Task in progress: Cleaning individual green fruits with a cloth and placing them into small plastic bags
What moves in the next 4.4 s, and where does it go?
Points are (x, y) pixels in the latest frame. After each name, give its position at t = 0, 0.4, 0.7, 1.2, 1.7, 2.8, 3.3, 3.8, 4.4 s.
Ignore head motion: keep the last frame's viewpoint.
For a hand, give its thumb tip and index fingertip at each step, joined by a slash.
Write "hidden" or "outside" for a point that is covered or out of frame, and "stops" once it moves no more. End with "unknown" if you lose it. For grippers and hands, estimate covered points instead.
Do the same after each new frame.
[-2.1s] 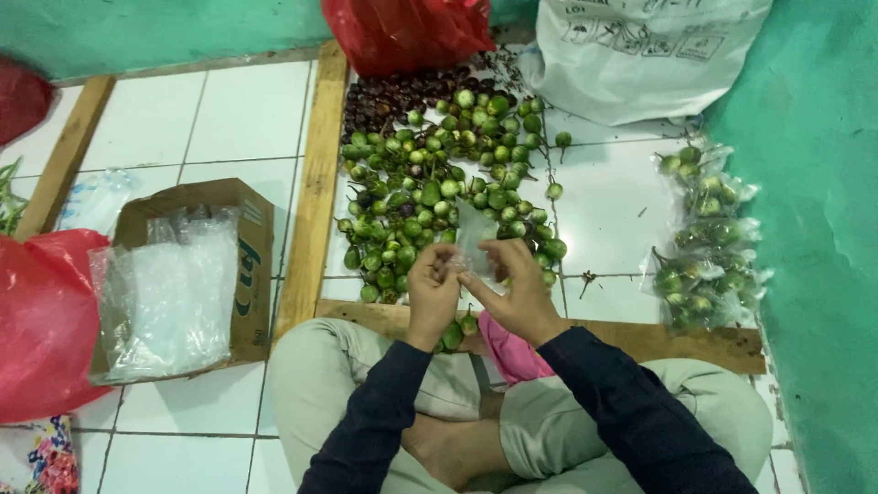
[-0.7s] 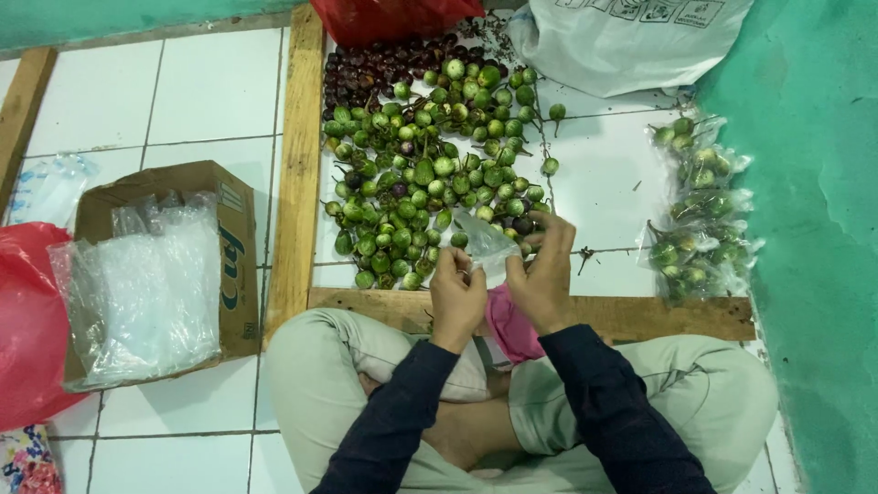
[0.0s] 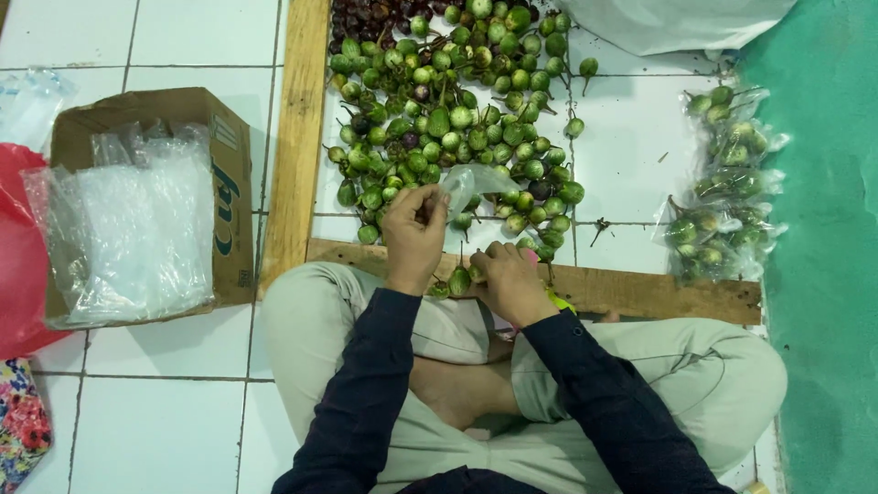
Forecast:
small clear plastic bag: (473, 185) (462, 192) (479, 197) (491, 200) (505, 217) (487, 218) (486, 216) (494, 222) (485, 224)
pale green round fruit: (477, 273) (483, 257) (497, 231) (507, 220) (513, 215) hidden hidden hidden hidden
green oval fruit: (460, 281) (460, 281) (460, 281) hidden hidden (460, 281) (508, 253) (501, 223) hidden
left hand: (439, 194)/(440, 192) (441, 201)/(438, 196) (473, 217)/(465, 209) (489, 220)/(489, 217) (493, 224)/(495, 223) (462, 209)/(466, 209) (462, 206)/(464, 207) (478, 216)/(482, 218) (467, 209)/(470, 212)
right hand: (480, 287)/(475, 267) (482, 279)/(478, 251) (497, 243)/(493, 217) (505, 228)/(509, 204) (500, 222)/(524, 217) (460, 293)/(460, 275) (511, 274)/(495, 246) (497, 226)/(502, 208) (500, 217)/(494, 205)

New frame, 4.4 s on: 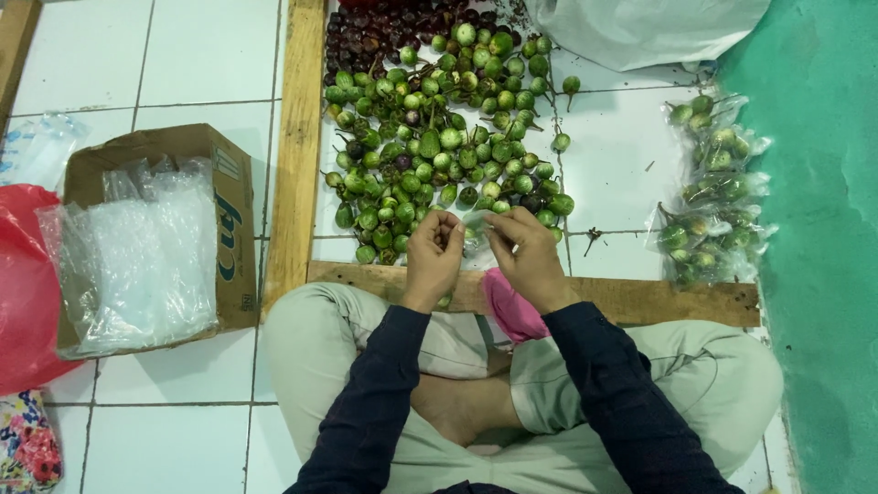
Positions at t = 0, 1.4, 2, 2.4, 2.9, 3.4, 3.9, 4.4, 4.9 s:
small green fruit: (443, 301) (487, 233) hidden hidden hidden hidden hidden hidden hidden
left hand: (457, 226)/(459, 228) (456, 226)/(457, 228) (470, 233)/(474, 235) (470, 232)/(473, 235) (451, 221)/(453, 223) (461, 243)/(459, 226) (455, 252)/(460, 242) (452, 247)/(453, 251) (455, 242)/(456, 250)
right hand: (488, 232)/(481, 220) (478, 239)/(477, 223) (484, 240)/(492, 240) (483, 241)/(494, 246) (484, 251)/(484, 254) (472, 258)/(471, 253) (482, 260)/(478, 247) (496, 249)/(487, 234) (495, 234)/(488, 230)

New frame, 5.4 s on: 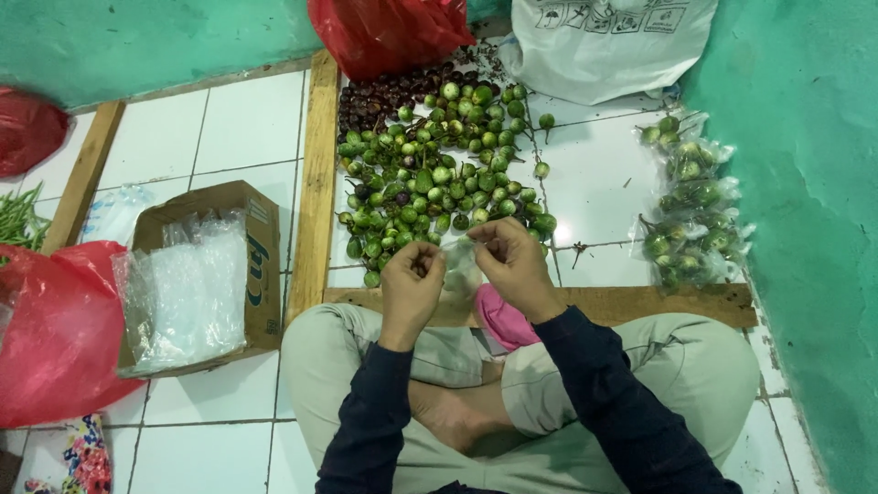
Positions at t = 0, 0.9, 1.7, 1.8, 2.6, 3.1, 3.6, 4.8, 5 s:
small clear plastic bag: (460, 266) (444, 265) (473, 275) (473, 283) (475, 284) (554, 287) (481, 278) (463, 275) (462, 275)
left hand: (438, 255)/(440, 258) (431, 245)/(435, 246) (482, 266)/(493, 268) (480, 262)/(494, 268) (472, 287)/(467, 284) (494, 260)/(510, 250) (476, 272)/(484, 258) (464, 266)/(465, 268) (466, 267)/(464, 275)
right hand: (477, 253)/(468, 238) (452, 268)/(439, 237) (481, 223)/(469, 229) (492, 213)/(482, 221) (493, 274)/(481, 280) (497, 277)/(485, 268) (482, 268)/(477, 258) (469, 269)/(467, 265) (473, 268)/(470, 269)

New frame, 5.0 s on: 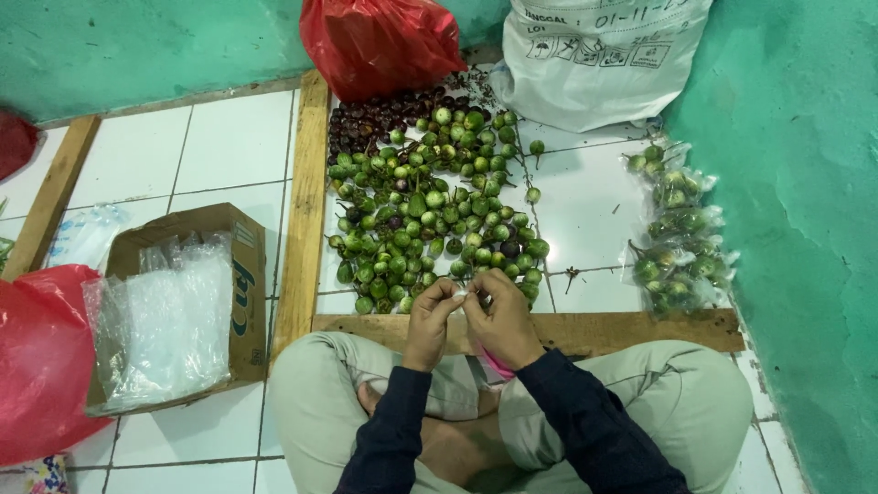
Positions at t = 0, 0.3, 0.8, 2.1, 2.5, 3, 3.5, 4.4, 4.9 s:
small clear plastic bag: (462, 302) (466, 297) (472, 297) (650, 219) (647, 216) (653, 210) (639, 217) stops
pink cloth: (494, 364) (494, 364) (494, 364) (494, 364) (494, 364) (494, 364) (503, 344) (474, 312) (467, 300)
left hand: (464, 292)/(462, 300) (469, 290)/(464, 293) (468, 282)/(472, 290) (628, 231)/(610, 208) (633, 240)/(624, 211) (536, 285)/(535, 267) (495, 340)/(479, 336) (480, 289)/(468, 288) (478, 309)/(479, 306)
right hand: (471, 294)/(468, 294) (473, 286)/(473, 289) (473, 295)/(467, 277) (674, 211)/(673, 203) (676, 207)/(691, 193) (641, 204)/(650, 192) (527, 301)/(534, 303) (493, 284)/(493, 280) (464, 300)/(467, 306)

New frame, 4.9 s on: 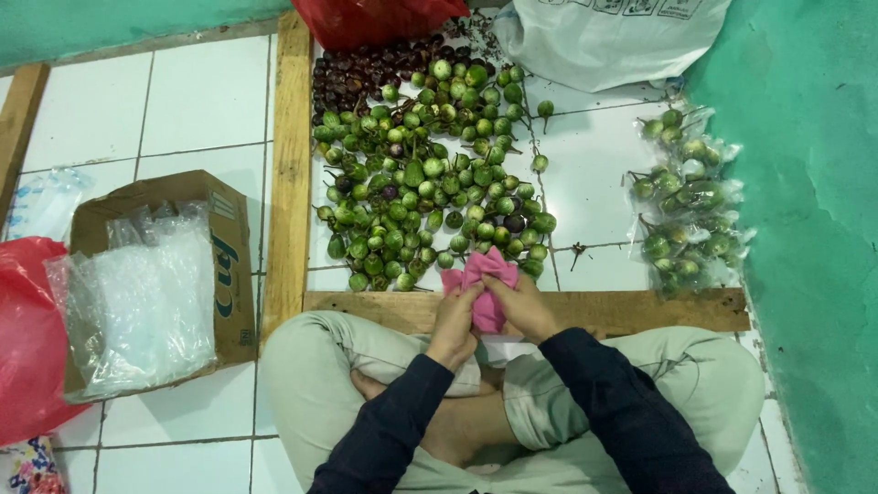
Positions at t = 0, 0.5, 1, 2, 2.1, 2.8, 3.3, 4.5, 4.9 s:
pink cloth: (484, 285) (573, 222) (594, 212) (535, 232) (512, 235) (521, 241) (519, 258) (519, 268) (505, 241)
green round fruit with stem: hidden (511, 276) (512, 272) (503, 248) (490, 247) (477, 238) (507, 251) (504, 251) (499, 252)
left hand: (483, 282)/(484, 278) (479, 263)/(471, 258) (515, 284)/(506, 267) (503, 260)/(495, 228) (498, 253)/(490, 231) (460, 236)/(472, 234) (503, 259)/(503, 240) (504, 260)/(500, 234) (500, 257)/(493, 242)
right hand: (471, 275)/(473, 280) (568, 220)/(568, 209) (585, 215)/(582, 191) (518, 226)/(524, 206) (503, 239)/(504, 213) (506, 222)/(495, 212) (522, 231)/(507, 237) (512, 237)/(502, 242) (496, 249)/(498, 227)

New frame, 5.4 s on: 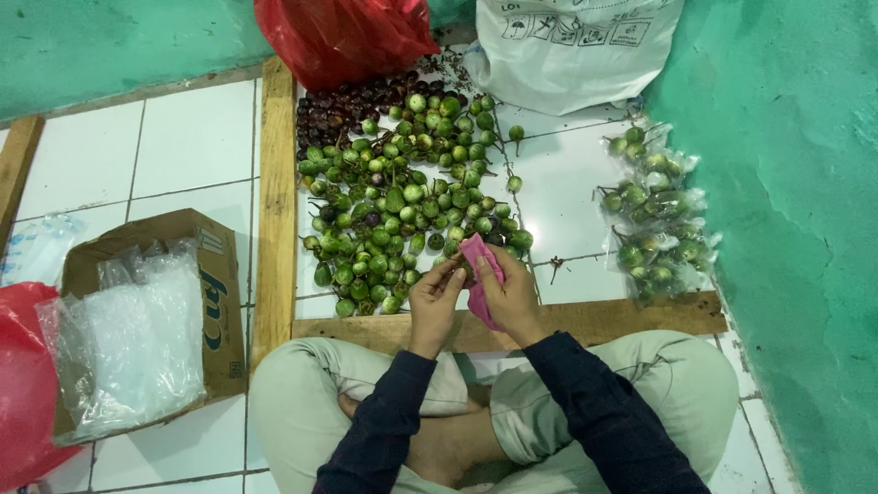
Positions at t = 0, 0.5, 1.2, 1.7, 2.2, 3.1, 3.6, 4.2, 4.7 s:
pink cloth: (481, 276) (470, 266) (484, 282) (479, 301) (465, 265) (474, 269) (466, 271) (461, 292) (477, 283)
left hand: (463, 273)/(460, 260) (468, 278)/(459, 258) (474, 284)/(467, 262) (463, 275)/(458, 254) (467, 279)/(461, 262) (469, 282)/(460, 258) (459, 281)/(448, 252) (427, 270)/(418, 248) (465, 286)/(455, 256)
right hand: (478, 258)/(474, 248) (468, 269)/(469, 249) (478, 259)/(472, 259) (463, 261)/(458, 270) (460, 266)/(462, 248) (467, 254)/(470, 258) (463, 266)/(458, 254) (462, 302)/(452, 283) (468, 267)/(461, 256)

